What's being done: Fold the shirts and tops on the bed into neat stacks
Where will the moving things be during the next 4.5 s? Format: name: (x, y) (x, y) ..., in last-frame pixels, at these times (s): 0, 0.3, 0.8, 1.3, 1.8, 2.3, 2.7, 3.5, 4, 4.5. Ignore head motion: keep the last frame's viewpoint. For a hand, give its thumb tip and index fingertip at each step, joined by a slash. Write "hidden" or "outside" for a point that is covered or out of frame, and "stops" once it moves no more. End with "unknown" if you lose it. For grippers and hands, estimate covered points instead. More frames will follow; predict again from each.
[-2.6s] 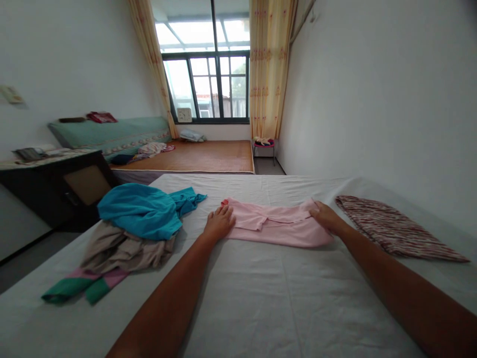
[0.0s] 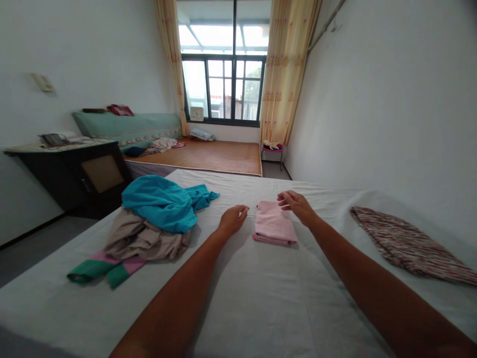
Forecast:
pink shirt: (274, 224) (277, 223) (279, 222) (279, 219) (283, 220) (356, 217) (412, 231) (418, 236) stops
turquoise polo shirt: (162, 203) (162, 203) (162, 203) (162, 203) (162, 203) (162, 203) (162, 203) (162, 203) (170, 205) (245, 201)
left hand: (247, 211)/(250, 211) (262, 225)/(263, 215) (279, 246)/(282, 229) (279, 251)/(286, 234) (279, 245)/(285, 234) (271, 233)/(274, 230) (271, 233)/(275, 228) (256, 228)/(261, 226) (182, 203)/(176, 207) (296, 186)/(289, 190)
right hand: (281, 195)/(277, 199) (286, 204)/(280, 207) (272, 218)/(264, 213) (275, 205)/(272, 200) (280, 215)/(279, 217) (341, 211)/(334, 204) (419, 224)/(413, 220) (288, 240)/(279, 232) (289, 242)/(279, 235) (312, 217)/(306, 211)

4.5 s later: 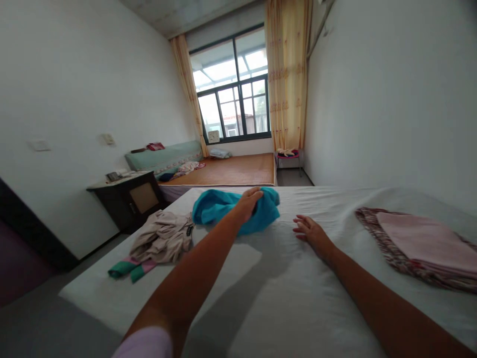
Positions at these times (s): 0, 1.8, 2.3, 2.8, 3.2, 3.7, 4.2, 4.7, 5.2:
turquoise polo shirt: (234, 210) (270, 234) (278, 229) (277, 156) (286, 240) (280, 236) (285, 253) (284, 262) (282, 238)
left hand: (266, 193)/(262, 197) (242, 216)/(248, 216) (245, 211)/(246, 210) (218, 156)/(221, 153) (223, 213)/(231, 212) (252, 226)/(256, 220) (233, 231)/(244, 216) (241, 215)/(240, 211) (217, 206)/(215, 196)
right hand: (297, 221)/(295, 216) (290, 236)/(284, 225) (308, 216)/(306, 212) (331, 149)/(330, 141) (324, 209)/(324, 220) (282, 238)/(281, 238) (295, 205)/(295, 202) (295, 221)/(296, 210) (317, 182)/(311, 178)

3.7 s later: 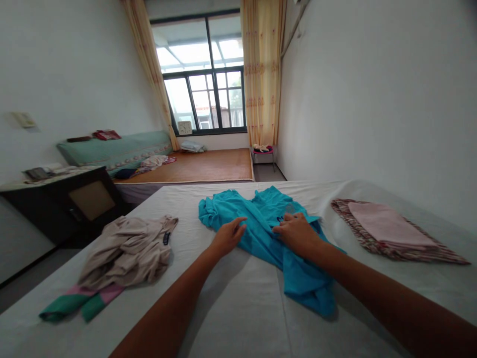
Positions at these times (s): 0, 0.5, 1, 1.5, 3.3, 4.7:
turquoise polo shirt: (271, 234) (276, 250) (274, 259) (271, 234) (265, 228) (266, 237)
left hand: (246, 227)/(249, 220) (224, 234)/(234, 217) (231, 216)/(228, 211) (201, 208)/(199, 197) (194, 229)/(191, 218) (222, 211)/(221, 209)
right hand: (279, 237)/(277, 237) (285, 202)/(284, 199) (284, 217)/(283, 205) (303, 178)/(297, 174) (317, 220)/(316, 212) (324, 223)/(321, 217)

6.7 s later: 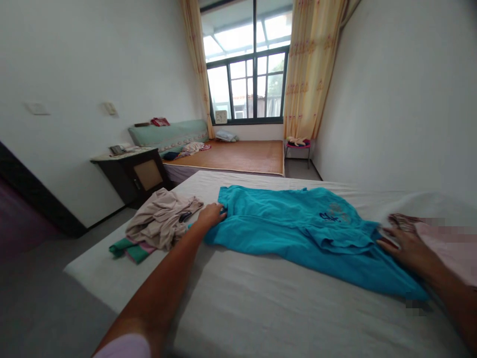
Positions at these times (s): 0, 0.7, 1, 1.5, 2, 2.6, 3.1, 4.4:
pink shirt: (452, 245) (452, 245) (452, 245) (452, 245) (452, 245) outside outside outside
turquoise polo shirt: (302, 231) (276, 228) (273, 226) (273, 227) (270, 226) (270, 224) (270, 224) (271, 230)
red-brown striped top: (404, 223) (404, 223) (404, 223) (404, 223) (404, 223) outside outside outside
left hand: (223, 214)/(223, 208) (219, 210)/(218, 208) (225, 217)/(225, 216) (223, 216)/(222, 216) (220, 216)/(220, 215) (220, 216)/(220, 215) (220, 217)/(220, 215) (208, 225)/(210, 221)

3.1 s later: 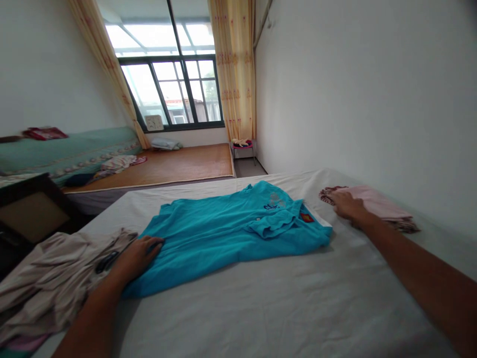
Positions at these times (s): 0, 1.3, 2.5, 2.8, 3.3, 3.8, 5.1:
turquoise polo shirt: (224, 232) (223, 239) (228, 268) (228, 267) (220, 264) (217, 259) (232, 260)
left hand: (161, 246)/(163, 243) (144, 263)/(147, 256) (127, 320)/(131, 320) (166, 280)/(174, 279) (232, 346)/(250, 310) (228, 335)/(243, 307) (175, 255)/(175, 243)
right hand: (333, 204)/(326, 198) (293, 219)/(288, 218) (343, 310)/(346, 314) (279, 236)/(272, 249) (233, 217)/(232, 208) (216, 202)/(218, 202) (264, 221)/(260, 212)

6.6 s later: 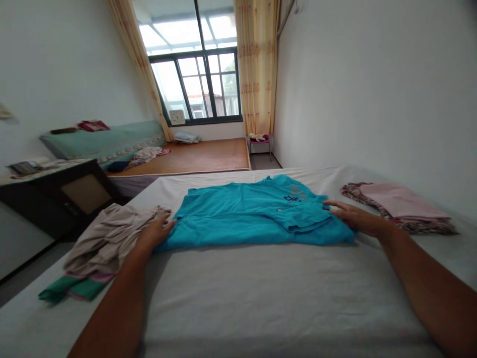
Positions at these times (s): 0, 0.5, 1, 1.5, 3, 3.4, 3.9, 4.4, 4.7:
turquoise polo shirt: (250, 216) (248, 215) (245, 217) (245, 216) (250, 218) (250, 218) (250, 218) (254, 223) (255, 226)
left hand: (176, 221)/(172, 215) (171, 226)/(175, 220) (169, 228)/(175, 220) (172, 226)/(175, 221) (209, 239)/(214, 225) (204, 229)/(205, 218) (202, 230)/(203, 219) (189, 202)/(192, 202) (191, 193)/(191, 193)
right hand: (331, 213)/(320, 205) (330, 222)/(317, 206) (298, 229)/(289, 217) (337, 232)/(343, 234) (315, 210)/(309, 203) (304, 220)/(296, 209) (299, 211)/(295, 210) (295, 189)/(293, 187) (292, 193)/(291, 190)

